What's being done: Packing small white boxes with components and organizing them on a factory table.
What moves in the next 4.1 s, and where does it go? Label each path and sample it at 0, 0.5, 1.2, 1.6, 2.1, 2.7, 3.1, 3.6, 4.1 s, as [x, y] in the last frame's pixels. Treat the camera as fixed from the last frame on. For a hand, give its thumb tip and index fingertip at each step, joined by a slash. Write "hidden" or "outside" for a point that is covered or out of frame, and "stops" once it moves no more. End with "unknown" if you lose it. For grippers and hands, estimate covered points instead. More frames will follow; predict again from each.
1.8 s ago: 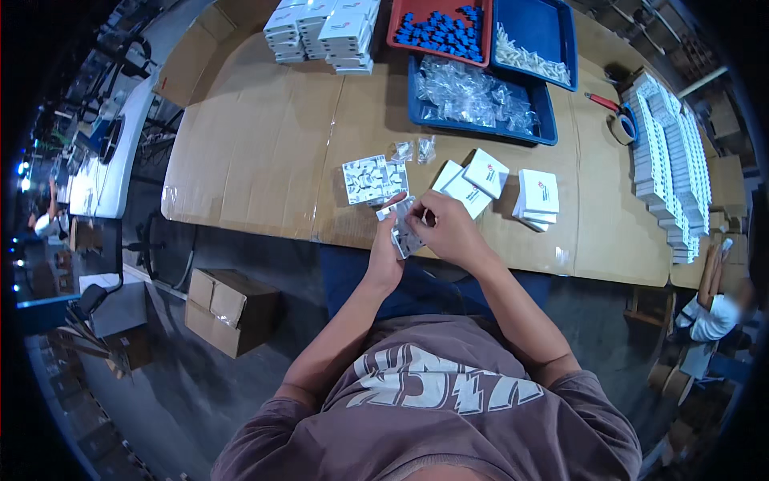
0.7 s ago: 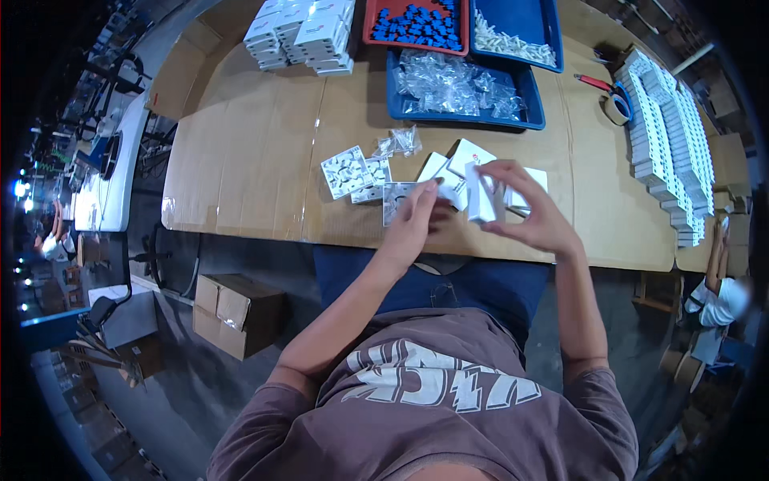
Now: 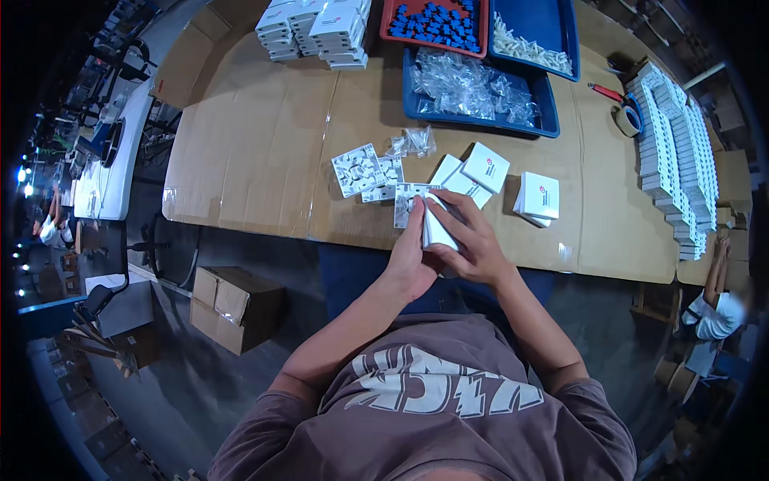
white plastic box base: [431, 224] [419, 219] [408, 212] [415, 215] [399, 214] [406, 216] [408, 190] hidden hidden
white box lid with logo: [441, 222] [474, 179] [497, 187] stops
white plastic box base: [538, 200] [538, 200] [538, 200] [538, 200] [538, 200] [538, 200] [542, 198] [476, 228] [473, 210]
white box lid with logo: [541, 195] [541, 195] [541, 195] [541, 195] [541, 195] [541, 195] [544, 193] [476, 225] [476, 208]
small blue connector: hidden [435, 196] [445, 185] [470, 105] hidden hidden hidden hidden hidden
left hand: [411, 201]/[445, 196] [421, 216]/[432, 187] [419, 222]/[405, 189] [422, 222]/[417, 182] [396, 205]/[400, 182] [376, 202]/[402, 187] [410, 192]/[399, 172] [452, 187]/[465, 203] [446, 188]/[474, 190]
right hand: [437, 244]/[435, 199] [465, 183]/[479, 158] [440, 195]/[441, 181] [466, 120]/[471, 107] [412, 220]/[415, 211] [518, 188]/[519, 158] [532, 216]/[536, 176] [458, 250]/[465, 200] [454, 228]/[475, 185]

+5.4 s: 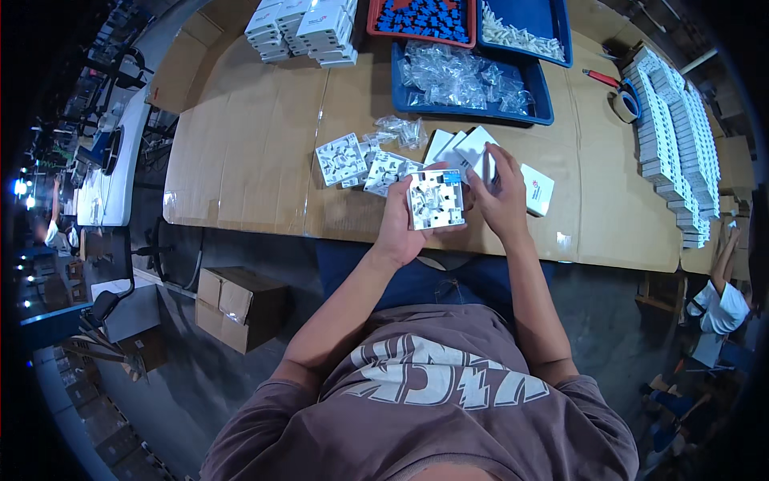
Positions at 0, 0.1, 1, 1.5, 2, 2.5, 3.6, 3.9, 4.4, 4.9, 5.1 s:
white plastic box base: [436, 200] [430, 201] [392, 192] [388, 192] [379, 220] [420, 201] [391, 171] stops
white box lid with logo: [482, 167] [482, 172] [485, 192] [485, 192] [482, 202] [479, 209] [423, 184] [415, 181] stops
white plastic box base: [535, 195] [535, 195] [535, 195] [535, 195] [535, 195] [535, 195] [535, 195] [532, 193] [476, 214] [446, 214] [448, 211]
white box lid with logo: [537, 190] [537, 190] [537, 190] [537, 190] [537, 190] [537, 190] [537, 190] [534, 189] [483, 214] [454, 211] [491, 181]
left hand: [416, 183]/[445, 167] [425, 195]/[444, 170] [402, 203]/[393, 162] [365, 185]/[385, 162] [346, 207]/[376, 188] [389, 181]/[423, 176] [392, 173]/[379, 151] [391, 172]/[381, 150] [460, 181]/[477, 194] [426, 192]/[457, 187] [418, 193]/[455, 186]
right hand: [473, 173]/[489, 147] [470, 175]/[486, 150] [452, 175]/[457, 160] [403, 194]/[402, 183] [460, 183]/[466, 151] [475, 212]/[479, 175] [419, 204]/[415, 169] [521, 208]/[526, 174] [468, 237]/[474, 183] [443, 235]/[444, 188] [499, 195]/[494, 162]

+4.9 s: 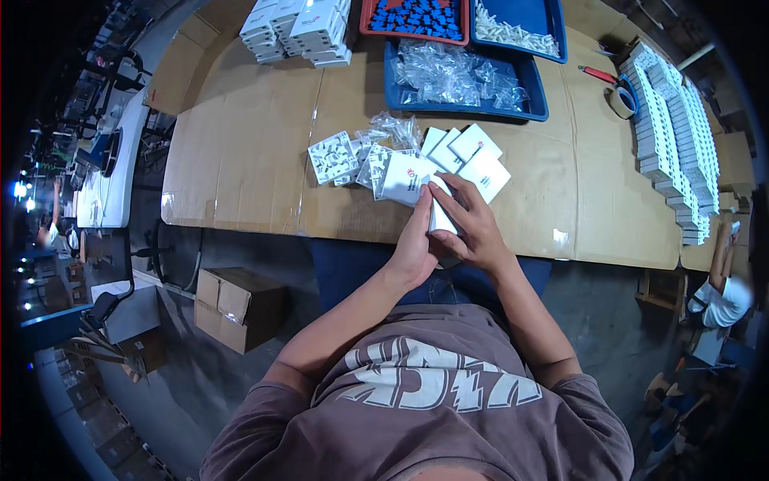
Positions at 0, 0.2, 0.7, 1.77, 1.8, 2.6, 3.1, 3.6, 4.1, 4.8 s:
white plastic box base: [437, 209] [441, 207] [435, 205] [376, 198] [376, 198] [383, 226] [441, 206] [424, 207] [423, 203] [401, 215]
white box lid with logo: [446, 207] [483, 175] [530, 186] [524, 192] [524, 192] [524, 192] [498, 197] [433, 205] [434, 204] [406, 216]
left hand: [418, 189]/[451, 183] [411, 190]/[449, 183] [444, 217]/[445, 173] [390, 207]/[374, 168] [388, 206]/[372, 168] [356, 211]/[386, 192] [413, 182]/[447, 177] [412, 188]/[437, 188] [439, 220]/[444, 203] [417, 239]/[414, 224]
right hand: [436, 231]/[437, 184] [492, 190]/[487, 157] [492, 184]/[503, 171] [444, 17]/[456, 9] [439, 25]/[449, 16] [478, 156]/[484, 139] [489, 216]/[500, 176] [434, 241]/[431, 196] [436, 234]/[437, 183] [434, 165]/[428, 185]

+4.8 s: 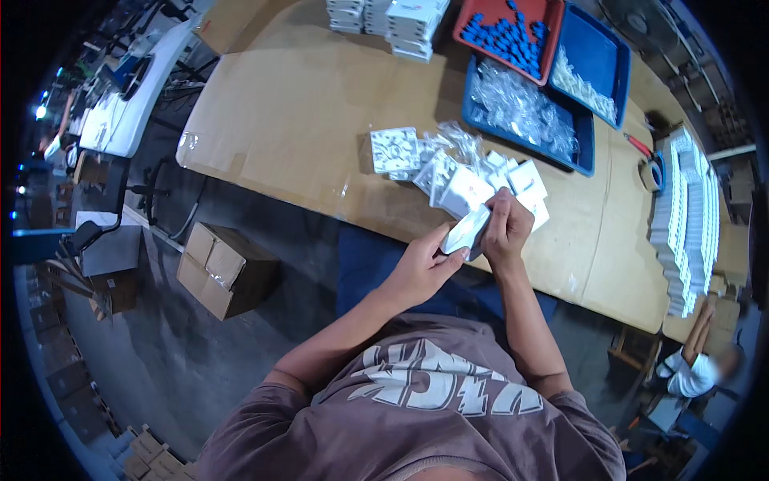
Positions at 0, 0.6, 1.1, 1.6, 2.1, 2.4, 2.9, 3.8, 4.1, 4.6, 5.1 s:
white box lid with logo: [536, 212] [536, 212] [536, 212] [529, 205] [518, 199] [474, 196] [475, 207] [541, 229] stops
white plastic box base: [442, 182] [442, 182] [442, 182] [442, 182] [442, 182] [442, 182] [450, 200] [483, 215] [481, 226] [478, 219] [476, 220]
white box lid with logo: [466, 192] [466, 192] [466, 192] [466, 192] [466, 192] [466, 192] [459, 201] [496, 217] [492, 226] [491, 221] [488, 222]
white plastic box base: [464, 231] [349, 84] [365, 58] [364, 46] [370, 48] stops
white box lid with logo: [470, 233] [350, 78] [366, 53] [365, 42] [371, 44] stops
left hand: [465, 255]/[463, 240] [341, 83]/[328, 79] [375, 67]/[352, 56] [361, 52]/[349, 43] [414, 180]/[412, 172] [437, 204]/[424, 182] [435, 198]/[441, 195] [463, 209]/[471, 206] [464, 207]/[488, 208] [458, 204]/[481, 203] [458, 205]/[478, 203]
right hand: [502, 193]/[486, 207] [503, 192]/[495, 194] [552, 219]/[544, 222] [522, 228]/[539, 204] [505, 220]/[526, 185] [462, 225]/[470, 181] [460, 232]/[471, 188] [478, 244]/[496, 200] [476, 246]/[495, 209] [475, 242]/[498, 205] [471, 244]/[490, 206]

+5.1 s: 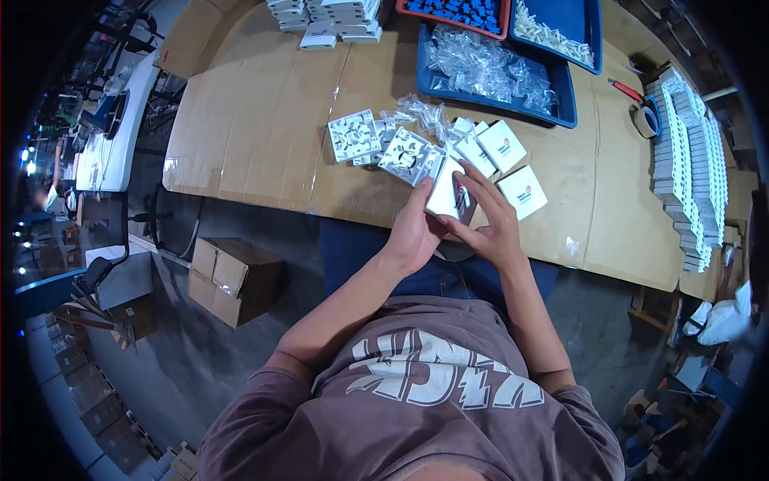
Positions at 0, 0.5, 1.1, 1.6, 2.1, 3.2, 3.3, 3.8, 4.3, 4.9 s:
white plastic box base: [442, 192] [436, 188] [434, 188] [438, 191] [450, 205] [438, 205] [437, 202] [402, 157] [300, 55] [324, 41]
white box lid with logo: [453, 192] [449, 189] [443, 188] [445, 193] [455, 207] [438, 197] [437, 195] [396, 154] [298, 49] [322, 36]
left hand: [425, 180]/[449, 174] [437, 196]/[446, 183] [415, 185]/[443, 180] [446, 210]/[443, 183] [458, 227]/[458, 202] [431, 217]/[430, 187] [429, 212]/[428, 183] [380, 160]/[375, 148] [296, 51]/[290, 50] [315, 36]/[306, 45]
right hand: [445, 219]/[459, 175] [448, 222]/[460, 173] [443, 221]/[450, 172] [461, 207]/[462, 163] [486, 154]/[474, 170] [445, 222]/[443, 196] [443, 220]/[442, 196] [427, 198]/[437, 168] [527, 189]/[524, 182] [530, 202]/[538, 183]

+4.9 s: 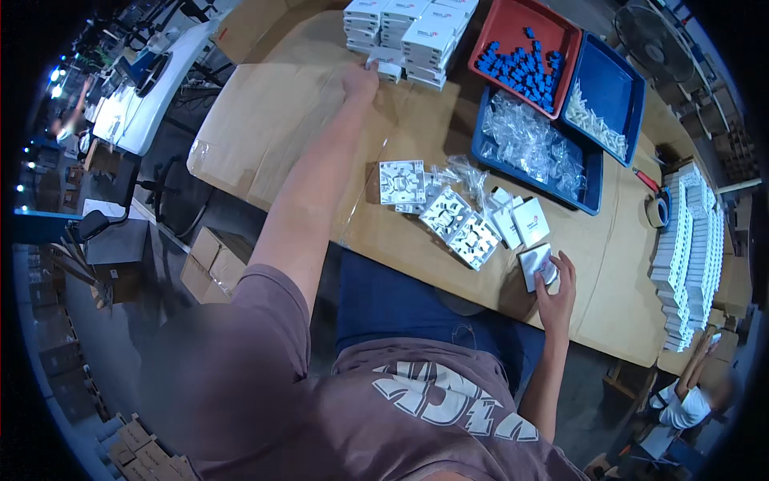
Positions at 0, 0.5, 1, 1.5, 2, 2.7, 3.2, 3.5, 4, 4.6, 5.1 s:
white box lid with logo: [538, 267] [540, 267] [533, 249] [532, 246] [501, 259] [490, 256] [509, 284] [507, 286] [476, 254] [485, 279] [481, 252]
white plastic box base: [401, 182] [401, 182] [395, 178] [447, 218] [459, 241] [460, 241] [486, 260] [488, 265] [463, 248] [471, 272] [479, 244]
left hand: [377, 63]/[365, 68] [386, 152]/[365, 130] [392, 193]/[378, 153] [410, 203]/[446, 188] [446, 214]/[481, 202] [454, 232]/[476, 208] [492, 284]/[503, 247] [491, 289]/[499, 254] [447, 248]/[448, 223] [456, 278]/[459, 249] [446, 250]/[442, 230]
right hand: [542, 275]/[553, 260] [527, 281]/[546, 259] [540, 251]/[528, 219] [547, 237]/[515, 215] [469, 268]/[498, 233] [459, 271]/[485, 235] [533, 239]/[500, 251] [538, 246]/[505, 258] [469, 264]/[481, 234] [474, 289]/[481, 262] [485, 258]/[498, 247]

